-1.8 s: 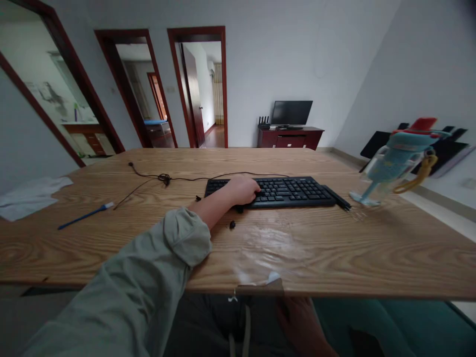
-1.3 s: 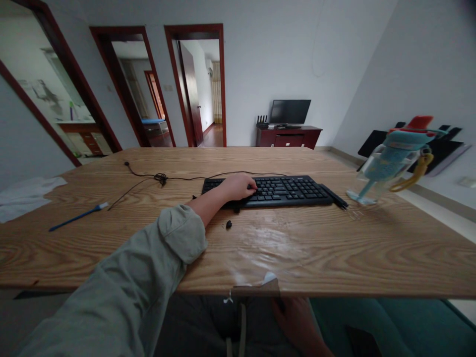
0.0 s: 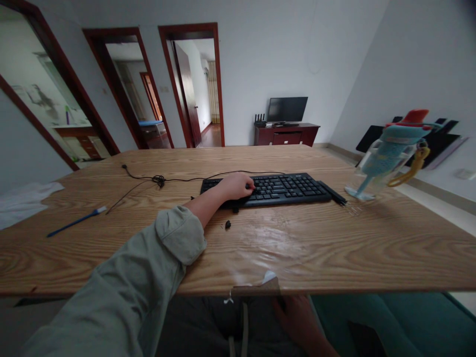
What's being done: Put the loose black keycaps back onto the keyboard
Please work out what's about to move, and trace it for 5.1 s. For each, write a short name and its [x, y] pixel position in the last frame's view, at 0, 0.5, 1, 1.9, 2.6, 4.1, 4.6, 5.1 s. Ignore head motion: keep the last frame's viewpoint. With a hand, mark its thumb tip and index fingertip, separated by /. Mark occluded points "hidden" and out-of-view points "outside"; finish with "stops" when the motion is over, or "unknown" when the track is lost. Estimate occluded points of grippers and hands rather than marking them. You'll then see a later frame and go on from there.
left hand: [252, 191]/[253, 189] [252, 190]/[254, 188] [251, 192]/[253, 192] [206, 189]/[206, 189] [195, 197]/[194, 199] [197, 197]/[197, 198] [194, 202]/[196, 197] [209, 186]/[213, 184]

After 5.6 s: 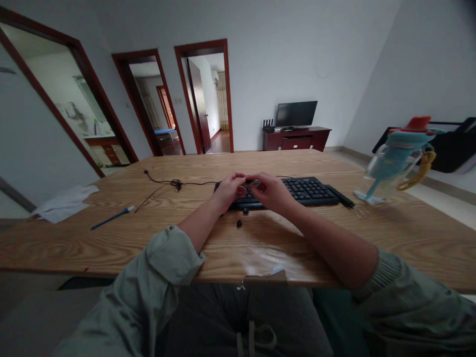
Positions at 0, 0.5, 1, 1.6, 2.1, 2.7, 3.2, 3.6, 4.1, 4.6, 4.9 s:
black keycap: hidden [250, 183] [248, 185] [250, 187] [250, 185] [251, 187] [249, 189] [247, 192] [245, 194] hidden hidden
left hand: [248, 180]/[245, 179] [252, 187]/[250, 186] [247, 182]/[247, 187] [250, 186]/[251, 188] [252, 191]/[251, 184] [253, 193]/[252, 186] [215, 185]/[216, 184] [215, 187]/[216, 186] [253, 198]/[254, 193] [227, 185]/[227, 184] [209, 190]/[208, 190]
right hand: [250, 187]/[244, 181] [253, 185]/[246, 183] [249, 190]/[247, 188] [251, 191]/[251, 190] [252, 187]/[249, 187] [253, 186]/[250, 184] [274, 188]/[272, 188] [269, 187]/[267, 187] [251, 194]/[245, 199] [248, 215]/[244, 212] [252, 218]/[244, 215]

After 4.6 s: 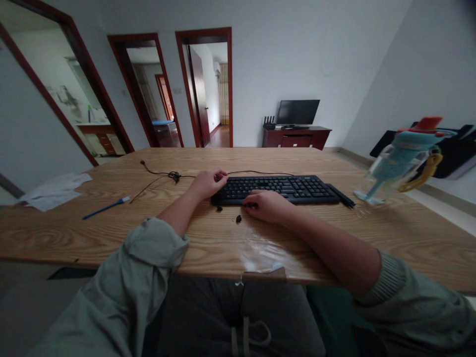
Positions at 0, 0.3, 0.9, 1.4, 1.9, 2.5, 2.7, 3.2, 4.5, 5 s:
black keycap: [245, 207] [245, 208] [246, 190] [249, 186] [259, 182] [260, 185] hidden hidden hidden hidden
left hand: [227, 179]/[226, 177] [208, 183]/[206, 183] [207, 186]/[208, 186] [208, 186]/[208, 187] [208, 186]/[207, 185] [208, 186]/[207, 186] [208, 186]/[208, 186] [209, 186]/[208, 185] [208, 186]/[208, 185] [211, 180]/[212, 176]
right hand: [247, 209]/[243, 207] [251, 213]/[242, 210] [250, 190]/[248, 192] [253, 185]/[254, 186] [261, 181]/[260, 182] [263, 187]/[261, 186] [263, 186]/[261, 186] [263, 186]/[260, 184] [265, 186]/[259, 185] [267, 187]/[260, 184]

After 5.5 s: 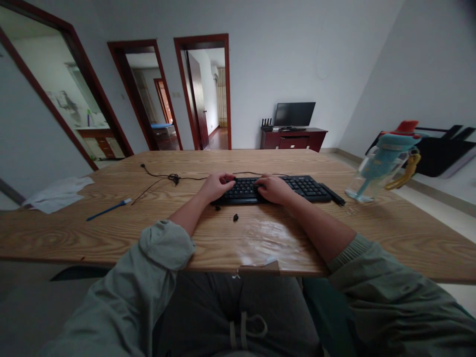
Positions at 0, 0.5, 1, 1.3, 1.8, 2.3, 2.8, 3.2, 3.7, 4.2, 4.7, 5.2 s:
black keycap: [223, 179] [247, 179] [249, 180] [249, 180] [248, 180] [248, 180] [246, 181] [247, 181] [245, 182] [243, 185] [264, 178] [263, 184]
left hand: [235, 183]/[235, 179] [248, 182]/[248, 180] [249, 185]/[247, 181] [249, 183]/[247, 182] [247, 181]/[246, 179] [247, 179]/[245, 177] [247, 180]/[245, 177] [248, 182]/[245, 177] [247, 184]/[244, 179] [245, 189]/[243, 181] [224, 173]/[223, 169] [208, 182]/[210, 179]
right hand: [260, 188]/[254, 185] [250, 184]/[245, 178] [252, 183]/[250, 180] [251, 183]/[250, 180] [249, 186]/[245, 185] [250, 185]/[246, 178] [247, 185]/[246, 179] [248, 186]/[245, 179] [249, 187]/[245, 184] [245, 192]/[242, 188] [262, 180]/[261, 176] [264, 184]/[262, 182]

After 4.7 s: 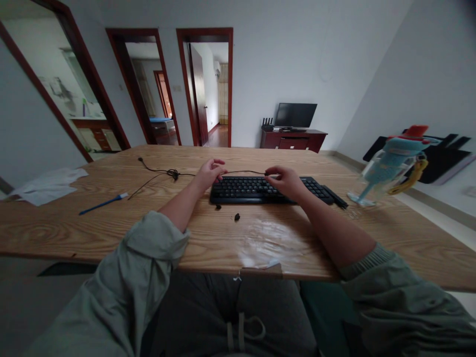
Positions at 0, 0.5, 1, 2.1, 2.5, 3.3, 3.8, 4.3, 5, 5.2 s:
black keycap: [218, 207] [218, 207] [218, 207] [218, 207] [218, 207] [218, 207] [219, 207] [225, 186] [224, 179] [224, 179]
left hand: [226, 170]/[224, 165] [209, 179]/[211, 176] [210, 179]/[212, 178] [210, 181]/[213, 180] [220, 182]/[223, 181] [220, 190]/[220, 190] [219, 211]/[219, 208] [230, 186]/[226, 184] [227, 184]/[225, 178] [227, 182]/[226, 179]
right hand: [264, 179]/[264, 175] [266, 183]/[263, 181] [265, 184]/[263, 184] [268, 189]/[262, 188] [268, 190]/[263, 190] [268, 188]/[262, 186] [254, 201]/[247, 197] [243, 205]/[236, 202] [250, 192]/[246, 186] [250, 189]/[246, 184]

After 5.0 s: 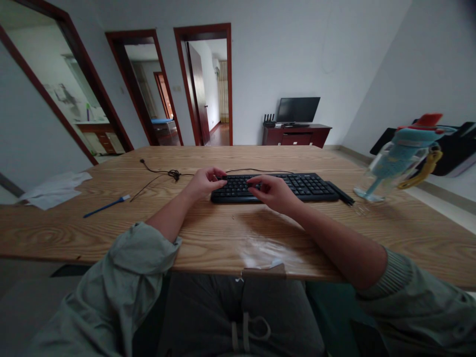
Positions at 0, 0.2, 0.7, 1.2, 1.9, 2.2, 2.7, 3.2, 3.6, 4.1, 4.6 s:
black keycap: hidden hidden [273, 172] [268, 172] [266, 179] [260, 187] [263, 188] hidden hidden hidden hidden
right hand: [251, 190]/[246, 184] [251, 188]/[247, 183] [275, 173]/[272, 171] [270, 178]/[269, 168] [266, 182]/[265, 178] [264, 190]/[260, 186] [269, 191]/[265, 191] [265, 191]/[261, 191] stops

